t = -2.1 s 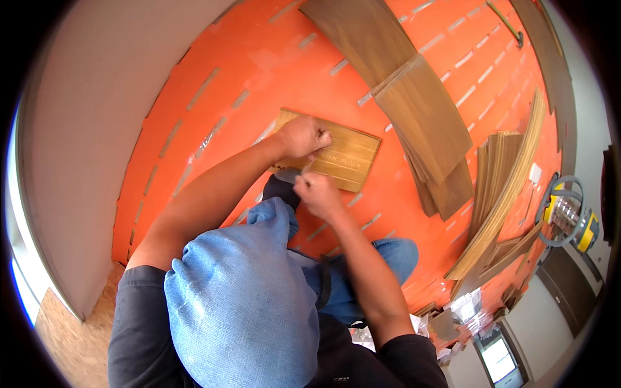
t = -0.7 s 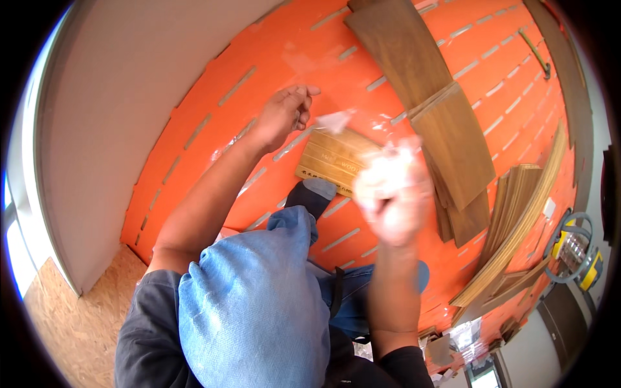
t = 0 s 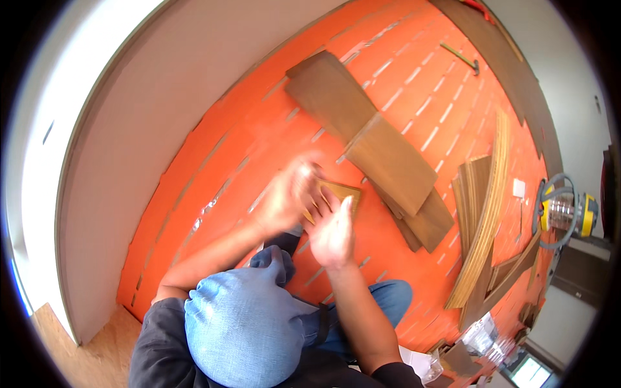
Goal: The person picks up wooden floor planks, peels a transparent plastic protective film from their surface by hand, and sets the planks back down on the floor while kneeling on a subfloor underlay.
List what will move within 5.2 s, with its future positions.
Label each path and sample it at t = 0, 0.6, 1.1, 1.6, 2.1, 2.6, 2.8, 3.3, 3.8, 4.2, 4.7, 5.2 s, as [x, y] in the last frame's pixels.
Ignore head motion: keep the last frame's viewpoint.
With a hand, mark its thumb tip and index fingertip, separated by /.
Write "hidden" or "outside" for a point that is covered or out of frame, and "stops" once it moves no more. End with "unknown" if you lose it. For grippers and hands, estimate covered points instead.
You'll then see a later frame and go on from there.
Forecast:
short wooden floor plank: [338, 200] [338, 200] [338, 200] [326, 206] [304, 198] [304, 221] [257, 163] [204, 177] [208, 189] stops
short wooden floor plank: [391, 163] [391, 163] [391, 163] [391, 163] [391, 163] [391, 163] [391, 163] [391, 163] [393, 163] [375, 209] [328, 230] [319, 227]
transparent plastic film: [315, 199] [320, 228] [325, 253] [377, 282] hidden hidden hidden hidden hidden hidden hidden hidden
left hand: [306, 169]/[321, 163] [330, 215]/[348, 181] [330, 238]/[348, 208] [296, 220]/[310, 203] [291, 199]/[291, 172] [280, 226]/[283, 211] [231, 198]/[229, 178] [191, 209]/[192, 189] [294, 184]/[291, 157] [328, 160]/[329, 166] [286, 207]/[290, 175] [293, 212]/[290, 192]
right hand: [352, 197]/[320, 186] [348, 215]/[319, 196] [332, 243]/[322, 236] [390, 269]/[376, 270] [342, 381]/[350, 375] [396, 304]/[399, 295] [374, 293]/[379, 288] [376, 290]/[380, 286] [405, 193]/[417, 200] [366, 256]/[379, 247] [369, 239]/[379, 227] [354, 238]/[357, 230]

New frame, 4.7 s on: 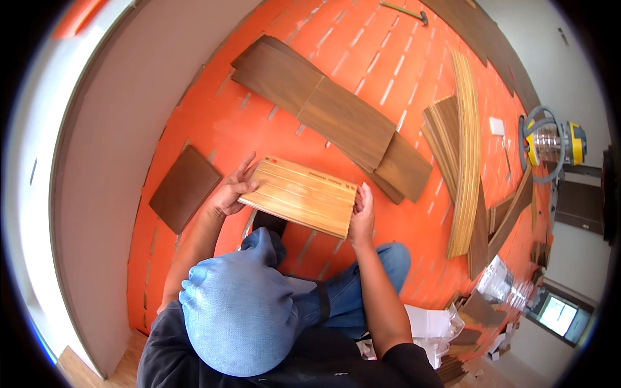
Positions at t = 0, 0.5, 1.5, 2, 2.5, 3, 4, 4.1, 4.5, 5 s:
short wooden floor plank: [301, 196] [297, 199] [262, 183] [279, 191] [278, 192] [277, 192] [276, 187] [277, 185] [281, 175] [281, 169]
left hand: [256, 184]/[257, 155] [269, 191]/[263, 174] [277, 186]/[281, 174] [288, 199]/[292, 192] [292, 200]/[293, 192] [292, 200]/[293, 193] [288, 193]/[292, 187] [291, 191]/[293, 186] [293, 181]/[296, 173] [295, 171]/[301, 160]
right hand: [348, 199]/[355, 186] [337, 205]/[339, 197] [346, 202]/[344, 189] [334, 204]/[325, 198] [333, 204]/[325, 198] [330, 203]/[323, 199] [332, 202]/[332, 197] [333, 200]/[333, 195] [336, 184]/[338, 189] [336, 174]/[340, 164]

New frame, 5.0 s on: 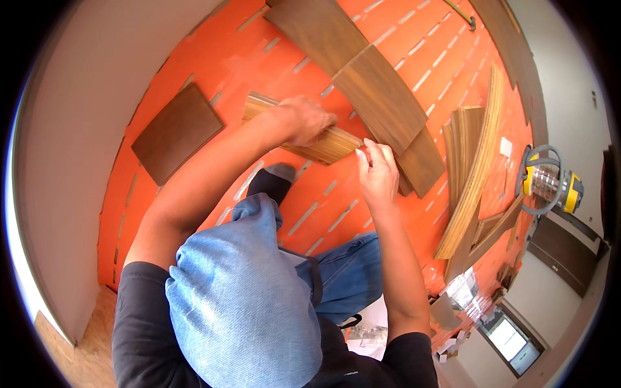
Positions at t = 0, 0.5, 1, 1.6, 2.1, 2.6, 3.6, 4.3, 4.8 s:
transparent plastic film: hidden hidden hidden hidden [347, 153] [347, 154] [334, 148] [316, 146] [321, 157]
left hand: [314, 137]/[322, 126] [314, 146]/[317, 121] [326, 154]/[329, 126] [309, 173]/[328, 142] stops
right hand: [360, 152]/[366, 142] [358, 151]/[361, 151] [358, 155]/[360, 157] [356, 148]/[361, 156] [347, 153]/[352, 159] [356, 153]/[366, 163] [329, 162]/[337, 170] [310, 166]/[319, 174] [342, 159]/[339, 158]

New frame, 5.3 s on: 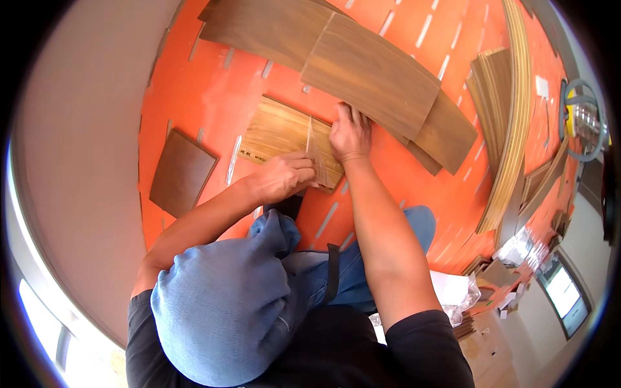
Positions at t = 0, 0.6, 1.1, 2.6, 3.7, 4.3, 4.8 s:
short wooden floor plank: [293, 142] [293, 142] [293, 142] [293, 142] [183, 162] [180, 176] [180, 176]
short wooden floor plank: [372, 74] [372, 74] [372, 74] [372, 74] [372, 74] [372, 74] [354, 52]
transparent plastic film: [316, 160] [299, 162] [287, 153] [162, 184] [129, 235] [274, 189] [436, 323]
left hand: [315, 186]/[312, 180] [285, 194]/[284, 187] [281, 149]/[262, 140] [134, 232]/[141, 256] [76, 218]/[97, 212] [222, 137]/[267, 146] [288, 45]/[282, 42]
right hand: [340, 118]/[339, 104] [340, 116]/[339, 112] [329, 117]/[333, 106] [329, 104]/[335, 92] [203, 176]/[204, 172] [300, 194]/[291, 184] [429, 326]/[438, 322]

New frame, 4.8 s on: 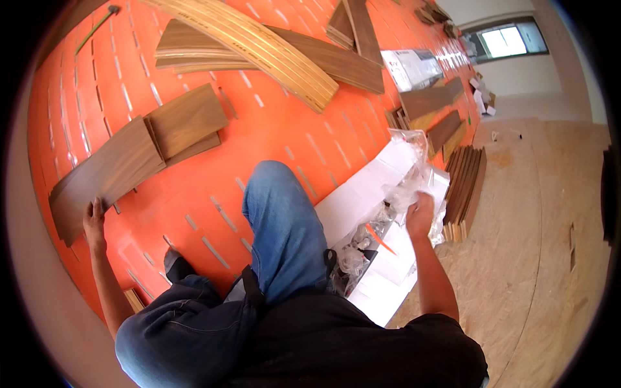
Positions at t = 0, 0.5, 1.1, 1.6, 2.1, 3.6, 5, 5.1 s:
short wooden floor plank: [121, 160] [124, 165] [104, 256] [147, 254] [148, 243] [151, 237] stops
left hand: [98, 202]/[99, 201] [105, 204]/[104, 204] [105, 280]/[94, 268] [176, 299]/[153, 276] [140, 252]/[138, 246] [143, 243]/[143, 241] [146, 238]/[142, 239] [146, 238]/[142, 239]
right hand: [413, 206]/[415, 194] [366, 190]/[367, 187] [173, 221]/[174, 217] [158, 255]/[157, 247] [171, 222]/[159, 209] [173, 204]/[171, 203] [172, 200]/[170, 199] [171, 199]/[170, 199]

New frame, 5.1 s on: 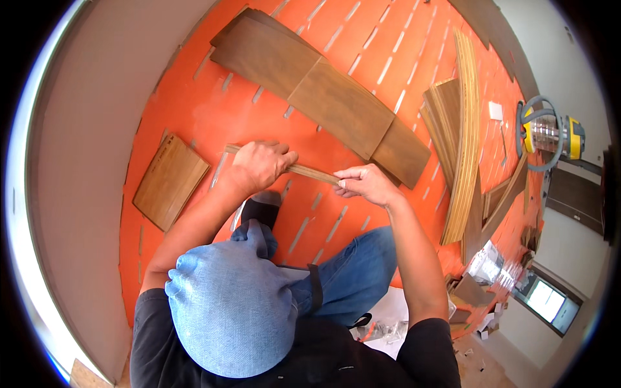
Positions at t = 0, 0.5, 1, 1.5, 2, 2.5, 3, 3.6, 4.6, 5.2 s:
short wooden floor plank: [284, 165] [287, 159] [291, 154] [289, 151] [292, 150] [291, 147] [291, 147] [293, 165] [285, 163] [285, 163]
left hand: [285, 166]/[281, 161] [287, 161]/[285, 159] [289, 158]/[288, 152] [290, 159]/[289, 148] [289, 154]/[288, 143] [289, 152]/[287, 139] [288, 151]/[287, 139] [300, 169]/[293, 150] unknown
right hand: [342, 180]/[335, 174] [346, 182]/[348, 171] [343, 176]/[345, 179] [343, 172]/[346, 173] [345, 166]/[348, 170] [349, 164]/[357, 150] [341, 164]/[345, 164] [336, 166]/[353, 162] [330, 175]/[336, 176] [326, 174]/[344, 180]

